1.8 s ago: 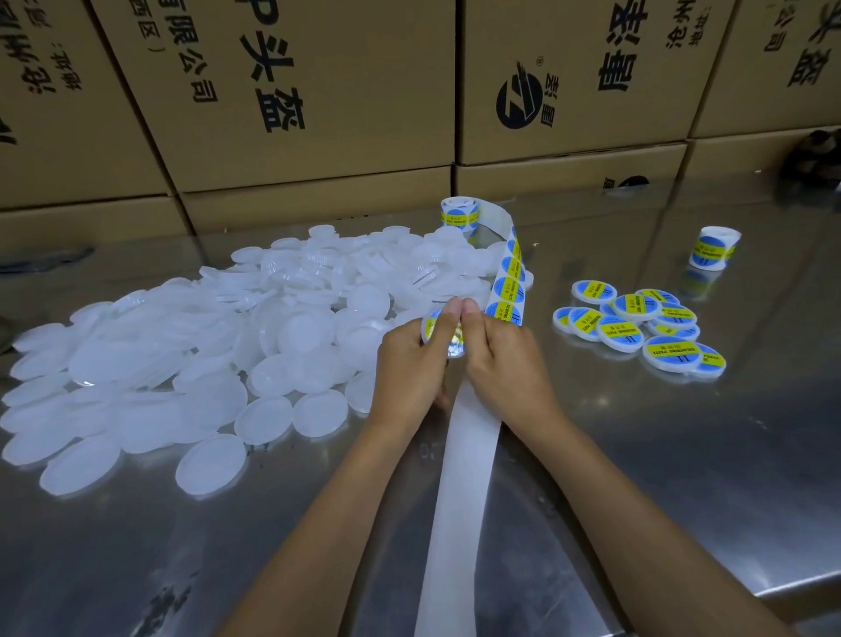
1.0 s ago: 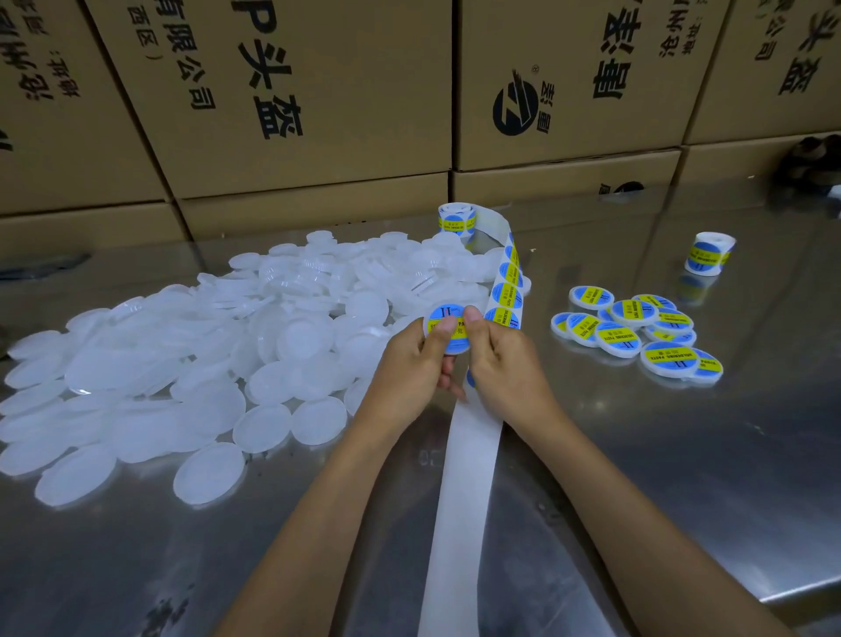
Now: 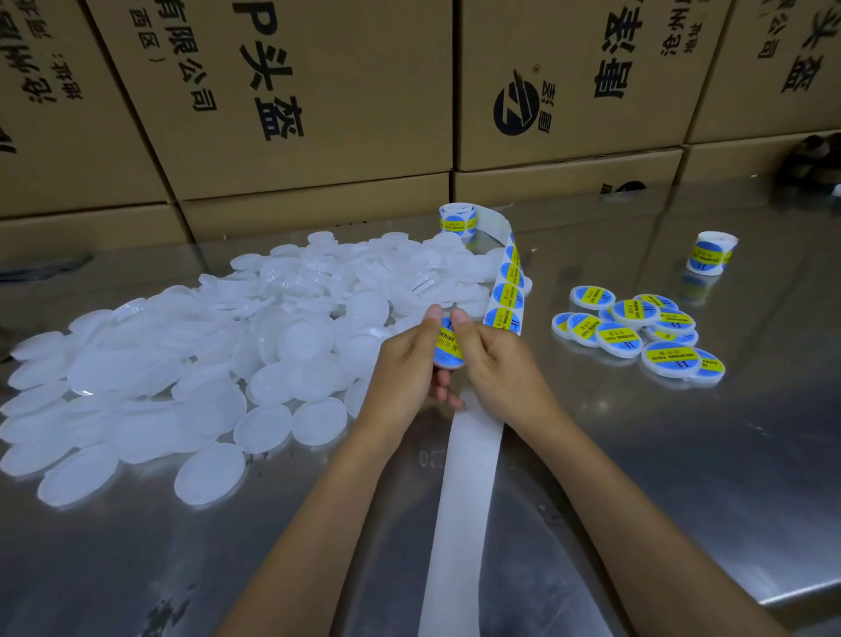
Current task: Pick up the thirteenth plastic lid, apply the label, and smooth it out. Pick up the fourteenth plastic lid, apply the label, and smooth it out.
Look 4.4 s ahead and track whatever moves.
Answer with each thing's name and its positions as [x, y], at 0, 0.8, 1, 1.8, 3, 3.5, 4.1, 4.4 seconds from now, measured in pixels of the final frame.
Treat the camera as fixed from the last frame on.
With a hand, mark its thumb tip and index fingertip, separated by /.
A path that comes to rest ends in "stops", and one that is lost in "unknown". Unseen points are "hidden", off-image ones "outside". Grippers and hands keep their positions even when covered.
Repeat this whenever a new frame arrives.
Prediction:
round white plastic lid: [448, 341] [620, 329] [623, 334] [635, 362] stops
left hand: [439, 307]/[454, 359] [423, 337]/[432, 322] [382, 332]/[407, 319] [423, 342]/[405, 336] [419, 335]/[426, 323] [419, 331]/[431, 318] [425, 332]/[439, 323] [430, 326]/[454, 324]
right hand: [455, 310]/[455, 370] [589, 321]/[573, 316] [589, 316]/[563, 313] [461, 346]/[450, 335] [464, 392]/[461, 361] [459, 385]/[457, 367] [475, 335]/[476, 319] [456, 339]/[467, 325]

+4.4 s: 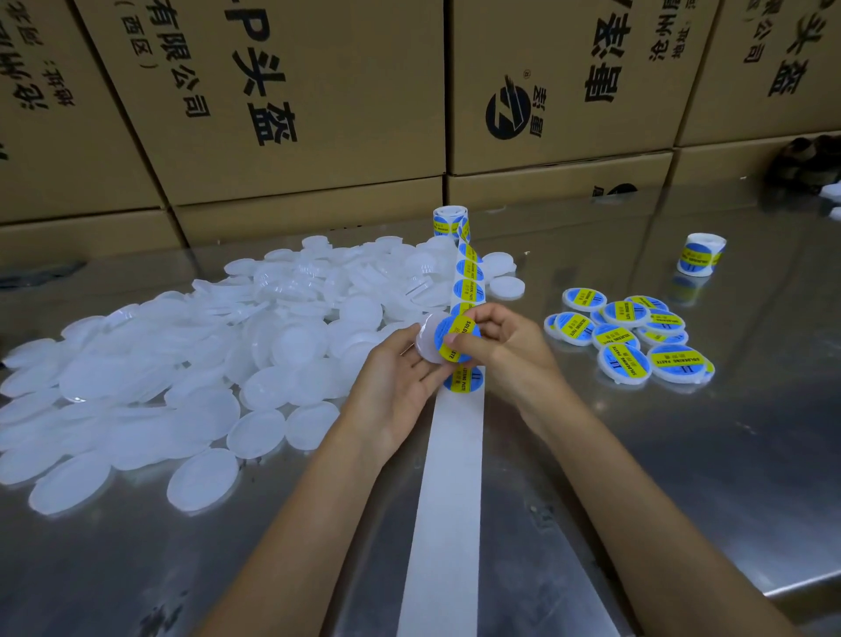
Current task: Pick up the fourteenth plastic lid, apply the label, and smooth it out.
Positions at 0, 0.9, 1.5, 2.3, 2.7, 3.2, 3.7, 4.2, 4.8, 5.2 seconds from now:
round white plastic lid: [436, 338] [452, 337] [454, 340] [447, 330] [455, 339] [443, 332] [455, 336] [431, 338] [451, 345] [438, 343]
left hand: [422, 329]/[447, 327] [431, 327]/[456, 324] [431, 333]/[459, 328] [427, 334]/[447, 330] [445, 334]/[468, 327] [434, 331]/[438, 308] [453, 347]/[451, 308] [432, 331]/[418, 320] [461, 359]/[448, 308] [430, 327]/[420, 324]
right hand: [448, 342]/[458, 328] [445, 337]/[456, 324] [444, 339]/[458, 325] [418, 328]/[461, 343] [442, 312]/[475, 355] [434, 323]/[461, 350] [467, 315]/[472, 357] [423, 327]/[439, 371] [465, 308]/[456, 360] [447, 318]/[451, 367]

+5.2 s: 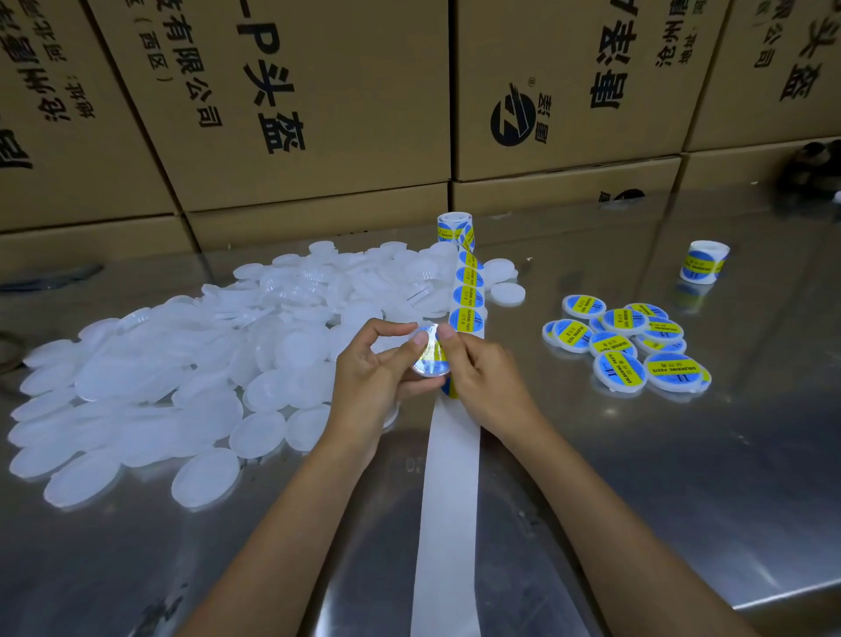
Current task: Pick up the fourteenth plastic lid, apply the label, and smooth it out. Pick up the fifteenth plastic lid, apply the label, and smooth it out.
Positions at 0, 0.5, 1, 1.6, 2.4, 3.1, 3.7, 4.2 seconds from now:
round white plastic lid: [431, 351] [419, 362] [555, 301] [620, 339] stops
round white plastic lid: [386, 415] [386, 415] [386, 415] [386, 415] [417, 335] [408, 334] [420, 338] [417, 337]
left hand: [425, 334]/[416, 331] [416, 331]/[395, 347] [384, 344]/[406, 333] [330, 338]/[353, 326] [399, 328]/[425, 328] [397, 337]/[410, 327] [408, 339]/[430, 335] [409, 337]/[430, 331]
right hand: [442, 326]/[446, 373] [426, 333]/[441, 384] [559, 306]/[531, 332] [468, 336]/[462, 335] [446, 331]/[433, 335] [446, 399]/[447, 364] [438, 401]/[445, 382] [441, 394]/[439, 377]

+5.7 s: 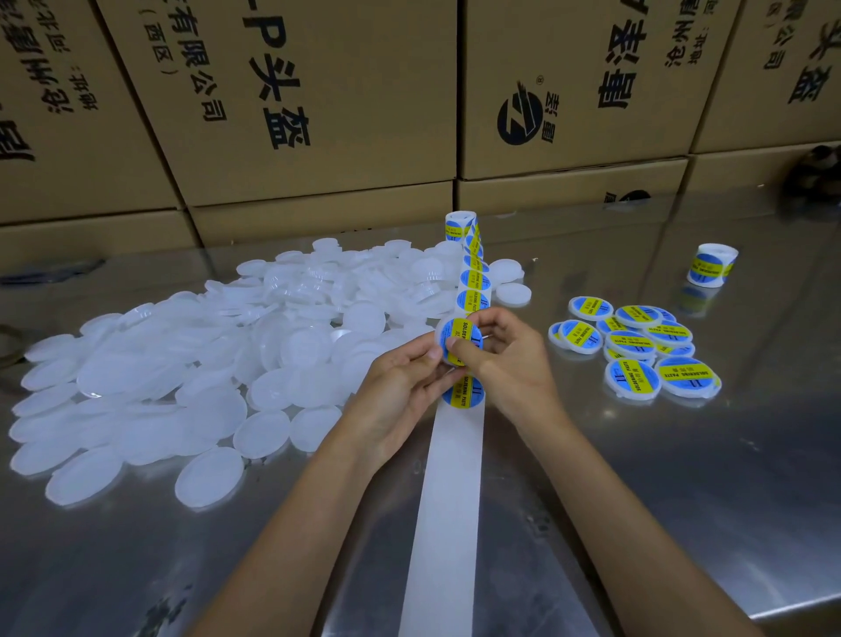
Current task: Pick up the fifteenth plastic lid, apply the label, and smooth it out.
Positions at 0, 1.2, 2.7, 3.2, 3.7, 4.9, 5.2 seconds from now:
round white plastic lid: [457, 340] [461, 337] [440, 345] [435, 351] [437, 350] [525, 306] [585, 325]
left hand: [439, 348]/[466, 333] [447, 334]/[472, 326] [425, 319]/[437, 370] [432, 323]/[429, 377] [417, 325]/[436, 355] [432, 364]/[433, 347] [417, 369]/[431, 351]
right hand: [451, 339]/[462, 331] [471, 313]/[494, 371] [445, 320]/[453, 368] [448, 333]/[445, 371] [457, 333]/[462, 369] [531, 310]/[511, 340] [563, 333]/[549, 330]

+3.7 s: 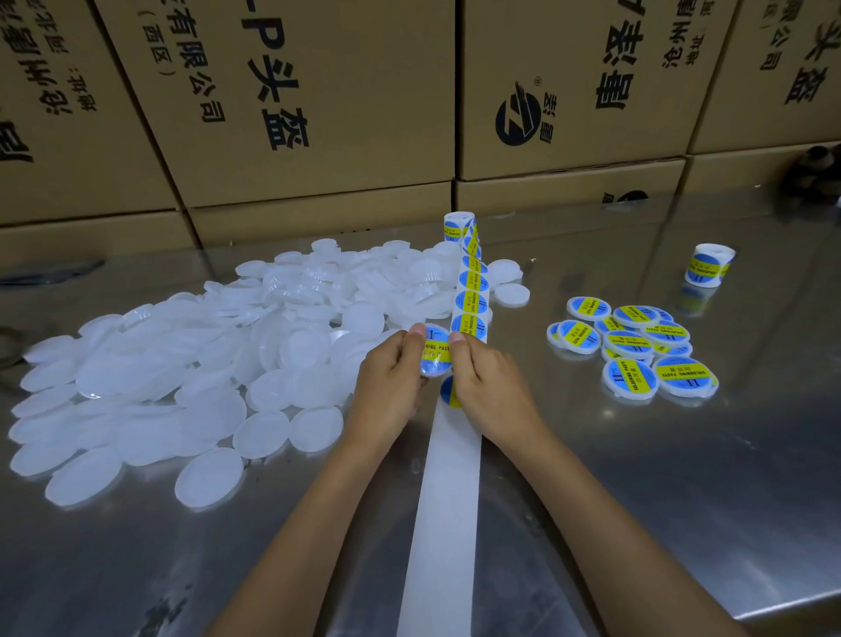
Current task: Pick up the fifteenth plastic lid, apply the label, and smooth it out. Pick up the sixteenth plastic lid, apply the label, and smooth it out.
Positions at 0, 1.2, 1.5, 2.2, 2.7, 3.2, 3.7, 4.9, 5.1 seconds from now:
round white plastic lid: [435, 351] [523, 306] [582, 325] [605, 336] stops
round white plastic lid: hidden hidden hidden hidden hidden [415, 340] [420, 344] [437, 345] [436, 345]
left hand: [416, 326]/[434, 355] [431, 364]/[432, 347] [415, 370]/[430, 351] [385, 357]/[394, 341] [389, 355]/[399, 341] [396, 326]/[414, 324] [403, 340]/[413, 334] [421, 343]/[442, 335] [418, 342]/[439, 337]
right hand: [455, 333]/[460, 369] [529, 310]/[508, 340] [561, 333]/[546, 330] [437, 347]/[432, 316] [436, 330]/[431, 330] [441, 326]/[431, 329] [458, 395]/[455, 363] [458, 397]/[457, 388] [464, 379]/[470, 361]

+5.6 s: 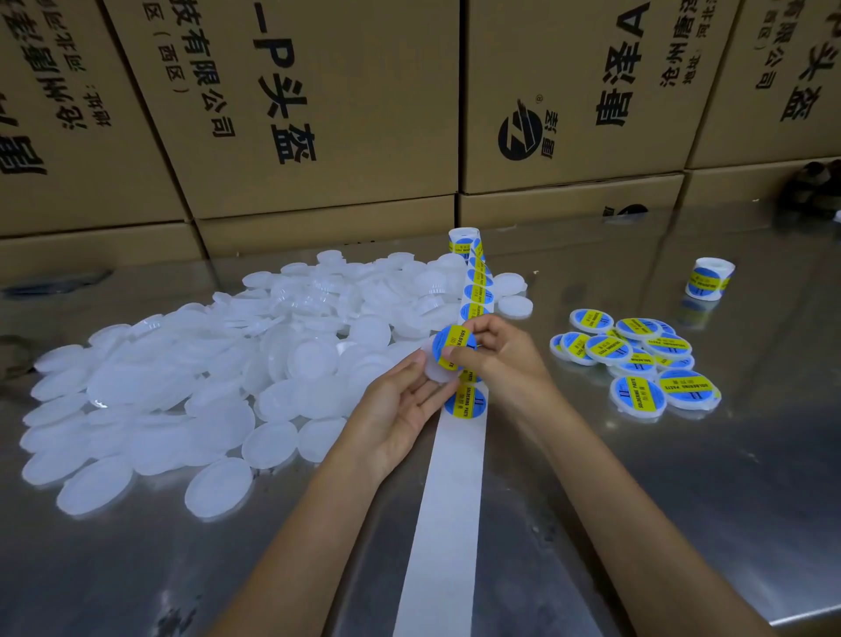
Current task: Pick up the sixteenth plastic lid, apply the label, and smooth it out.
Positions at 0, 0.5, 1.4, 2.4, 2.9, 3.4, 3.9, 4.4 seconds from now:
round white plastic lid: [443, 359] [449, 357] [447, 359] [451, 367] [441, 358] [432, 380] [441, 369] [444, 364]
left hand: [425, 356]/[449, 347] [427, 365]/[451, 347] [425, 364]/[447, 350] [450, 373]/[450, 351] [428, 351]/[427, 334] [437, 346]/[435, 380] [423, 355]/[447, 357] [451, 368]/[451, 351]
right hand: [445, 355]/[456, 339] [442, 359]/[455, 345] [438, 359]/[459, 339] [468, 335]/[482, 391] [442, 349]/[478, 390] [449, 355]/[451, 396] [447, 352]/[477, 389] [463, 337]/[449, 377]

